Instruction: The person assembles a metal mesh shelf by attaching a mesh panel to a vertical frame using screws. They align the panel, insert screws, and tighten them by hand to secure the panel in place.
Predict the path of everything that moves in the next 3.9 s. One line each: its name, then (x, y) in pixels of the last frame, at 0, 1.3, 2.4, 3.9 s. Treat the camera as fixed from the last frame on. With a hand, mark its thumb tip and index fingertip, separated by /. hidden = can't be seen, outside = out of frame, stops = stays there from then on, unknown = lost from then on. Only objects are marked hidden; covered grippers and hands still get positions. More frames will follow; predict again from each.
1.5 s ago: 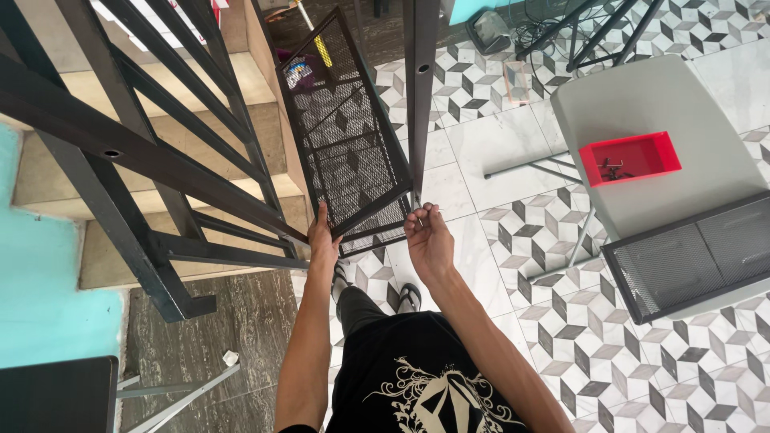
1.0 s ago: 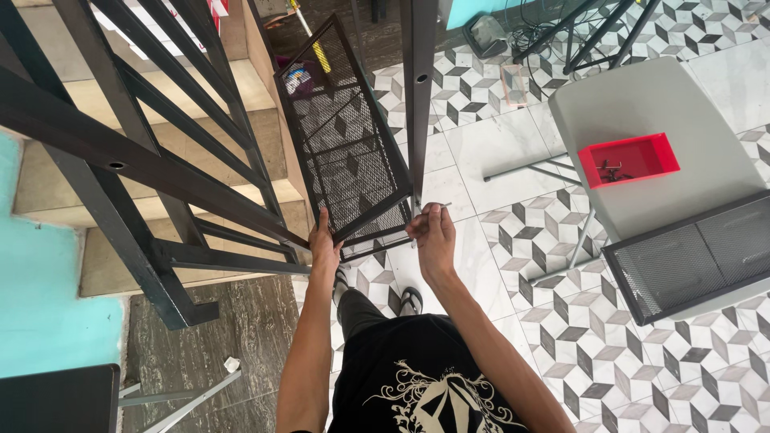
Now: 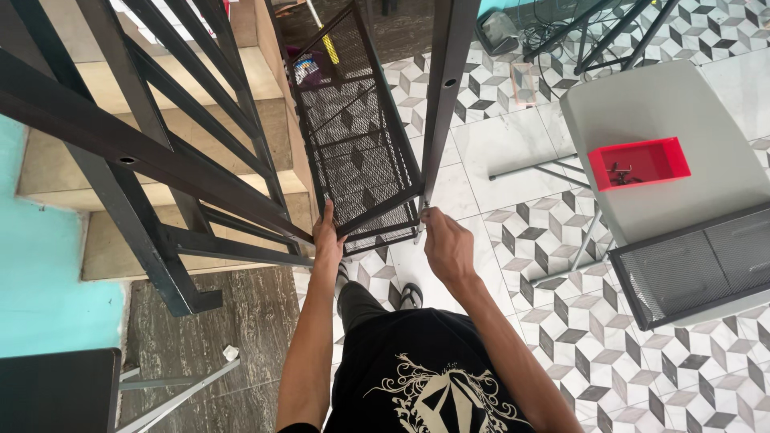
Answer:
small silver hex key: (426, 206) hidden (443, 202) (445, 202)
right hand: (428, 219)/(426, 219) (426, 221)/(420, 210) (446, 204)/(432, 213) (450, 202)/(436, 214)

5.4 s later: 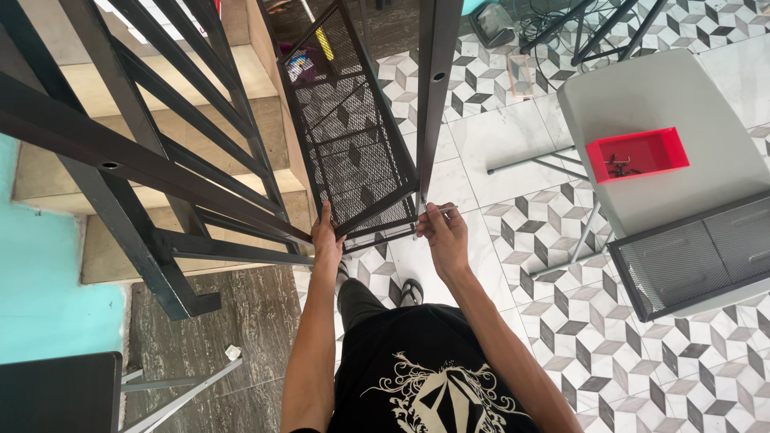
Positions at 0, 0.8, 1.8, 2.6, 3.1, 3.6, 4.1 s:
left hand: (326, 203)/(337, 210) (326, 203)/(337, 209) (324, 203)/(336, 209) (324, 203)/(336, 210) (322, 201)/(334, 206) (318, 200)/(325, 205) (338, 215)/(341, 212)
right hand: (434, 207)/(433, 211) (435, 201)/(433, 207) (433, 205)/(434, 215) (433, 198)/(431, 208) (421, 204)/(429, 208) (420, 207)/(428, 210) (424, 220)/(419, 211)

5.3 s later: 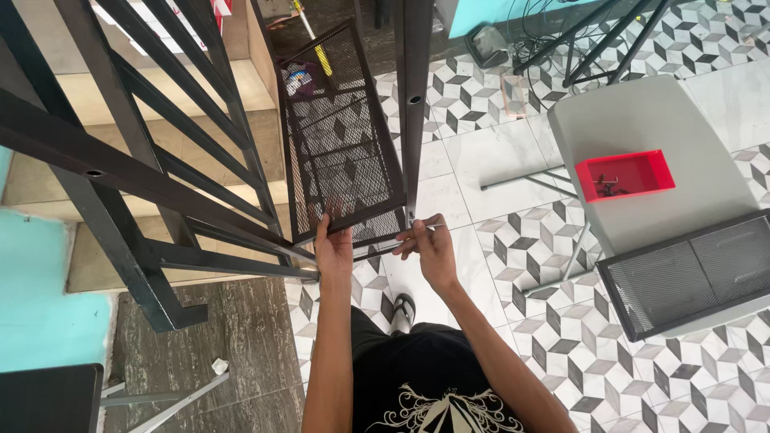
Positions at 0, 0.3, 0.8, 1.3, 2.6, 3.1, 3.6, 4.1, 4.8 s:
black metal mesh shelf panel: (339, 132) (341, 129) (340, 129) (342, 130) (346, 132) (346, 137) (363, 141) (355, 148) (367, 155)
small silver hex key: (431, 226) (432, 224) (435, 222) (432, 225) hidden hidden hidden hidden (399, 258)
left hand: (325, 216)/(327, 213) (325, 215)/(326, 212) (325, 216)/(326, 213) (326, 216)/(327, 214) (326, 216)/(329, 214) (333, 223)/(336, 219) (361, 226)/(368, 224) (376, 239)/(383, 238) (391, 264)/(401, 268)
right hand: (421, 220)/(420, 228) (423, 215)/(421, 224) (423, 215)/(422, 225) (422, 216)/(420, 223) (413, 229)/(410, 251) (416, 222)/(416, 243) (401, 225)/(407, 243) (385, 228)/(401, 250) (403, 247)/(392, 255)

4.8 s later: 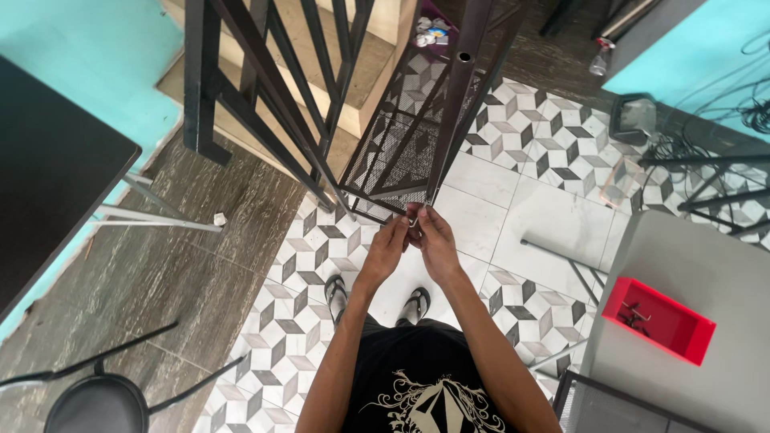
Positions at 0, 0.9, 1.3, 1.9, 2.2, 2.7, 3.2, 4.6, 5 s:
black metal mesh shelf panel: (443, 114) (434, 124) (432, 110) (418, 93) (419, 86) (416, 88) (416, 87) (421, 93) (424, 92)
small silver hex key: (414, 219) (405, 232) (420, 224) (445, 211) (458, 205) (461, 206) (464, 210) (468, 213) (469, 215)
left hand: (403, 220)/(410, 230) (368, 200)/(379, 206) (377, 185)/(382, 182) (363, 165)/(371, 161) (362, 158)/(367, 155) (364, 157)/(367, 156) (366, 158)/(370, 156) (371, 159)/(376, 158) (371, 160)/(376, 159)
right hand: (424, 211)/(410, 212) (413, 212)/(402, 220) (428, 197)/(411, 200) (443, 203)/(437, 204) (453, 209)/(450, 203) (451, 208)/(456, 204) (448, 207)/(452, 209) (457, 211)/(455, 213) (455, 214)/(457, 215)

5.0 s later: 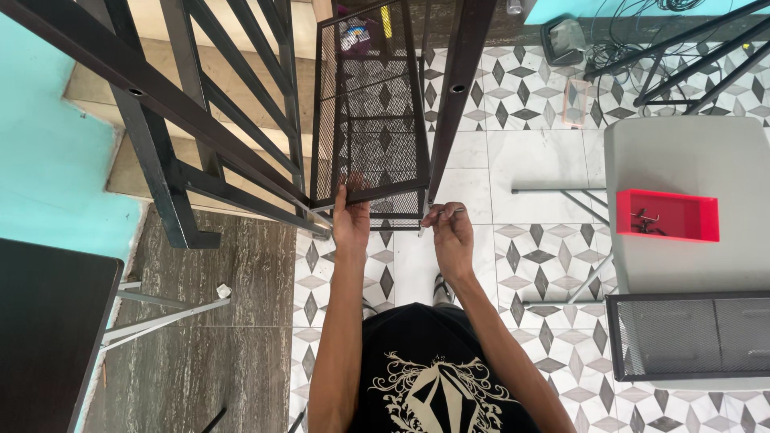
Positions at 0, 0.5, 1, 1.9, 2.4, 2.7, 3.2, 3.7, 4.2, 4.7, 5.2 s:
black metal mesh shelf panel: (367, 103) (369, 101) (363, 97) (368, 109) (364, 142) (369, 154) (364, 166) (362, 175) (354, 207) (364, 370) outside
small black screw: hidden hidden hidden hidden hidden hidden hidden hidden (449, 222) (456, 250) (488, 324)
left hand: (341, 189)/(345, 186) (342, 189)/(345, 187) (343, 191)/(346, 187) (345, 191)/(349, 190) (344, 192)/(350, 190) (343, 200)/(349, 198) (344, 206)/(350, 203) (348, 212)/(354, 209) (361, 240)/(366, 239) (366, 339)/(373, 329) outside/(395, 419)
right hand: (442, 216)/(444, 218) (445, 214)/(440, 215) (445, 214)/(445, 210) (418, 220)/(413, 212) (441, 239)/(433, 237) (434, 233)/(441, 207) (425, 226)/(430, 205) (430, 217)/(442, 207) (449, 228)/(442, 234) (460, 252)/(453, 261) (491, 328)/(484, 337)

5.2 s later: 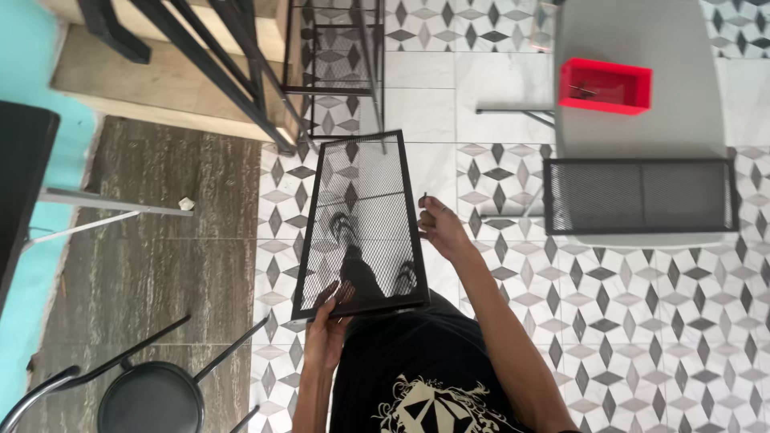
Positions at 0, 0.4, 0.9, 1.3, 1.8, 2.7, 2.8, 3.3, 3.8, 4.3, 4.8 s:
black metal mesh shelf panel: (361, 223) (507, 236) (659, 155) (764, 96) outside outside outside stops
small black screw: (425, 196) (512, 214) (589, 221) (642, 215) (626, 209) (603, 202) (594, 182) (552, 123) hidden hidden hidden
left hand: (332, 299)/(338, 286) (393, 283)/(397, 278) (463, 224)/(464, 215) (520, 179)/(519, 181) (573, 169)/(563, 159) (526, 180)/(507, 169) (532, 169)/(519, 160) (551, 142)/(549, 133) (545, 145)/(544, 146) (509, 191)/(509, 189) (441, 190)/(446, 191)
right hand: (427, 200)/(421, 208) (511, 218)/(503, 224) (588, 225)/(571, 224) (641, 214)/(625, 212) (649, 217)/(636, 217) (602, 203)/(594, 208) (594, 186)/(588, 191) (559, 125)/(550, 128) (574, 126)/(553, 135) (531, 167)/(508, 174) (454, 185)/(451, 187)

